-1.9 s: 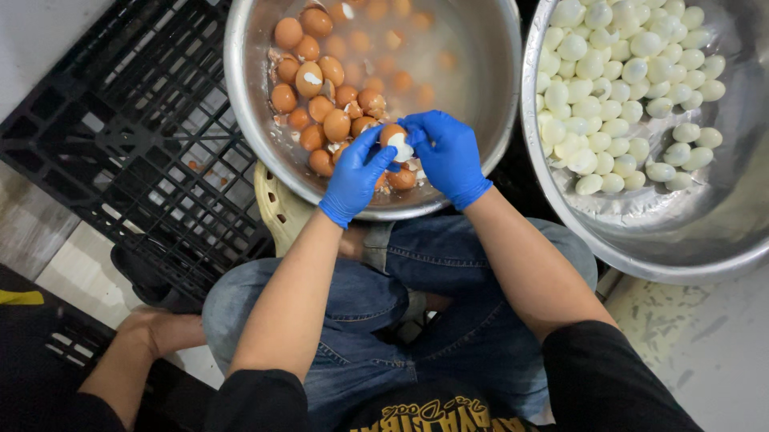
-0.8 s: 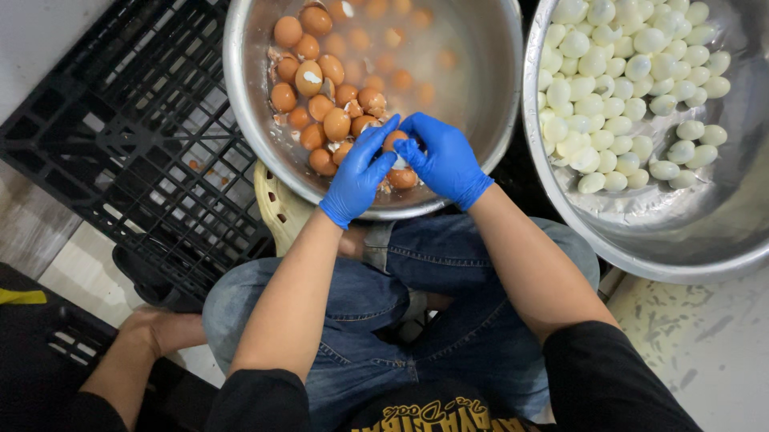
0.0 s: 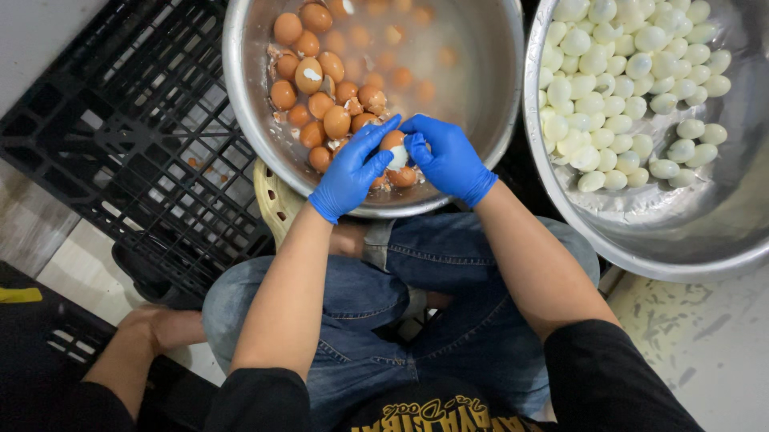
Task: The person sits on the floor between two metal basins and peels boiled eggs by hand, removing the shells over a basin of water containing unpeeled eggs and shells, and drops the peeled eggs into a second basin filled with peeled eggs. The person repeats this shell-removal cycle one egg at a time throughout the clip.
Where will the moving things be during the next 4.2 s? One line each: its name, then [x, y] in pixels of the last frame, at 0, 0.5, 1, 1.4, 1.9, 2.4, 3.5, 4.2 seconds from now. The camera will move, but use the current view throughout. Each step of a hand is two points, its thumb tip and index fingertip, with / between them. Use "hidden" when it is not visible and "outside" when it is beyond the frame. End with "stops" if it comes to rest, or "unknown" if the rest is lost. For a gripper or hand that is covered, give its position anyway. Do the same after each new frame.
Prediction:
left hand: [392, 156]/[398, 119] [387, 156]/[395, 114] [387, 153]/[395, 117] [389, 157]/[394, 123] [384, 141]/[386, 134] [399, 159]/[383, 126] [400, 160]/[396, 126] [396, 153]/[389, 123]
right hand: [410, 138]/[401, 134] [402, 143]/[406, 128] [406, 130]/[400, 128] [405, 143]/[395, 129] [411, 132]/[401, 117] [404, 132]/[395, 126] [408, 133]/[412, 128] [407, 126]/[401, 126]

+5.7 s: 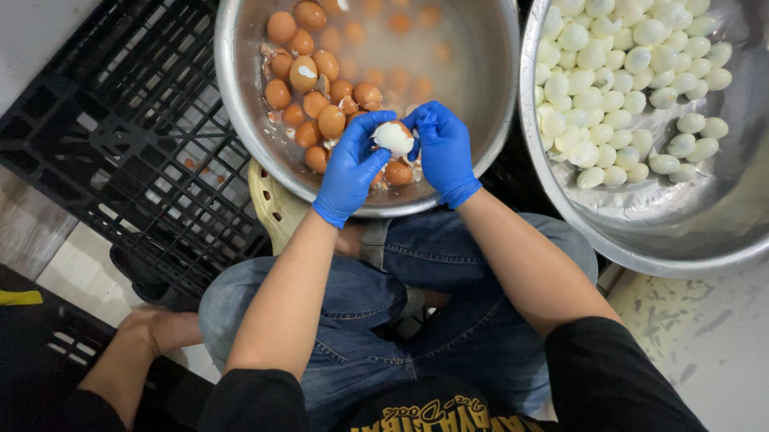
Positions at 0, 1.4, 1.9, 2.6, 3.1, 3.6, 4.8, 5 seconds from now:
boiled egg: [393, 138] [347, 133] [311, 118] [335, 117] [352, 110] [363, 110] [370, 115] [368, 120]
left hand: [390, 153]/[388, 117] [351, 127]/[353, 109] [304, 105]/[308, 98] [328, 115]/[327, 99] [349, 124]/[340, 91] [363, 121]/[361, 93] [366, 129]/[362, 99] [376, 137]/[368, 114]
right hand: [422, 108]/[408, 122] [398, 100]/[370, 114] [352, 193]/[321, 180] [406, 140]/[407, 140] [395, 137]/[396, 143] [379, 119]/[376, 88] [385, 109]/[381, 84] [384, 112]/[374, 98]

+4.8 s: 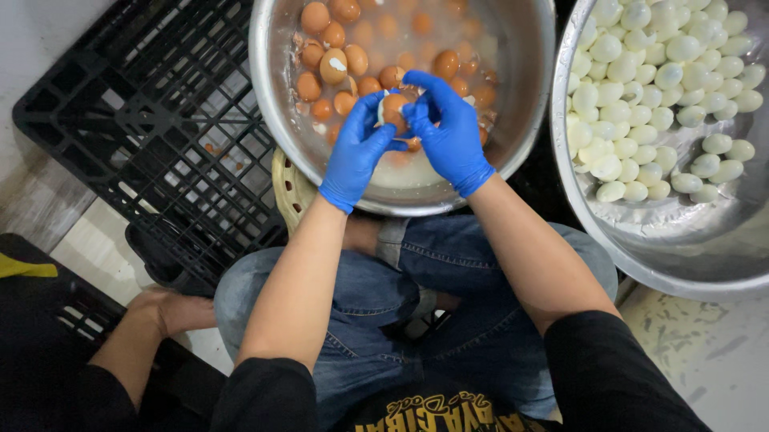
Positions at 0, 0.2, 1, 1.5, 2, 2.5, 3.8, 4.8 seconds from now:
left hand: [390, 126]/[387, 96] [398, 135]/[392, 111] [397, 132]/[388, 109] [390, 123]/[387, 100] [398, 129]/[397, 108] [395, 126]/[385, 106] stops
right hand: [410, 107]/[409, 82] [409, 110]/[400, 96] [404, 109]/[396, 97] [407, 113]/[399, 93] [419, 101]/[411, 94] [405, 121]/[400, 97] [426, 113]/[404, 86] [425, 106]/[414, 84]

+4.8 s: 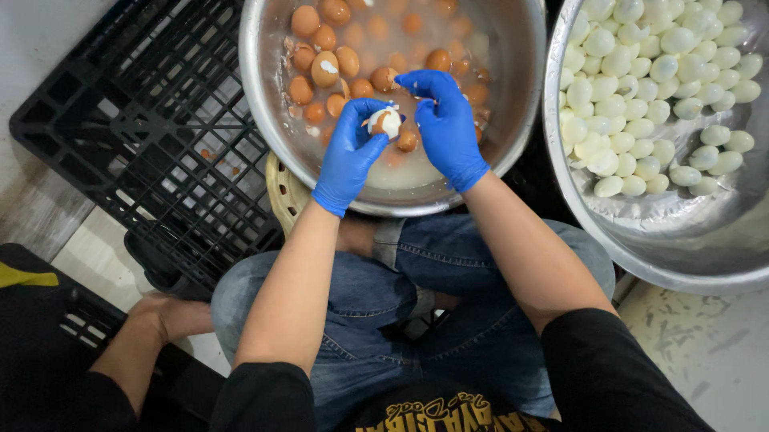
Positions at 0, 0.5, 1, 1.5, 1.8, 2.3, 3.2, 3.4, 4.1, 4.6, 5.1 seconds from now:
boiled egg: [384, 122] [384, 124] [381, 123] [369, 122] [369, 129] [381, 131] [385, 118] [385, 116] [383, 122] stops
left hand: [387, 137]/[383, 109] [393, 131]/[384, 109] [373, 118]/[372, 113] [361, 116]/[366, 108] [352, 115]/[356, 112] [371, 122]/[375, 110] [383, 124]/[384, 98] [386, 125]/[381, 92] [396, 136]/[382, 93] [397, 143]/[389, 105] [394, 141]/[383, 95]
right hand: [418, 105]/[407, 84] [401, 121]/[396, 109] [396, 138]/[390, 121] [391, 126]/[389, 89] [370, 138]/[370, 101] [391, 118]/[386, 107] [410, 115]/[395, 86] [401, 120]/[387, 88] [401, 123]/[388, 99] [403, 126]/[400, 111] [411, 123]/[396, 83]

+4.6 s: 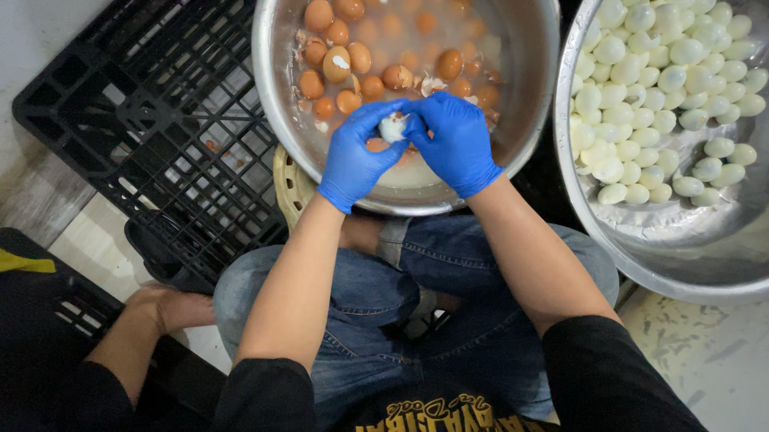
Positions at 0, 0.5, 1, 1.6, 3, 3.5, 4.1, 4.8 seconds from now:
boiled egg: [394, 126] [394, 121] [400, 126] [397, 124] [396, 122] [394, 123] [391, 127] [377, 132]
left hand: [405, 141]/[398, 104] [402, 140]/[393, 93] [405, 146]/[402, 105] [406, 141]/[400, 102] [405, 139]/[390, 105] [382, 135]/[388, 108] [398, 139]/[393, 111] [365, 117]/[383, 118]
right hand: [412, 125]/[409, 110] [421, 123]/[408, 82] [418, 110]/[418, 104] [406, 110]/[410, 107] [415, 106]/[411, 116] [397, 121]/[404, 109] [398, 117]/[405, 110] [433, 91]/[425, 98]

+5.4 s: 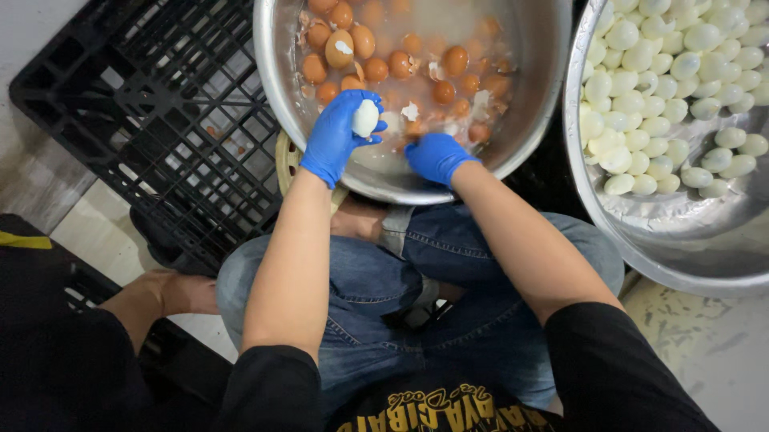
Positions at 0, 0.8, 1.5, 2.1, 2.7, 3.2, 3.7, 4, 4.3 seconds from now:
boiled egg: [365, 118] [398, 120] [415, 114] [381, 154] [381, 154] [394, 136] [410, 114] [396, 107] [395, 107]
left hand: [356, 94]/[374, 98] [383, 108]/[397, 103] [418, 131]/[423, 106] [359, 111]/[351, 90] [368, 121]/[352, 102] [370, 125]/[353, 108] [391, 128]/[397, 100] [406, 125]/[396, 94] [402, 115]/[409, 99]
right hand: [405, 147]/[416, 153] [394, 141]/[384, 98] [451, 69]/[393, 92] [429, 158]/[428, 155] [405, 154]/[408, 152] [388, 170]/[380, 158] [455, 67]/[390, 94] [447, 78]/[388, 108] [441, 94]/[424, 78]

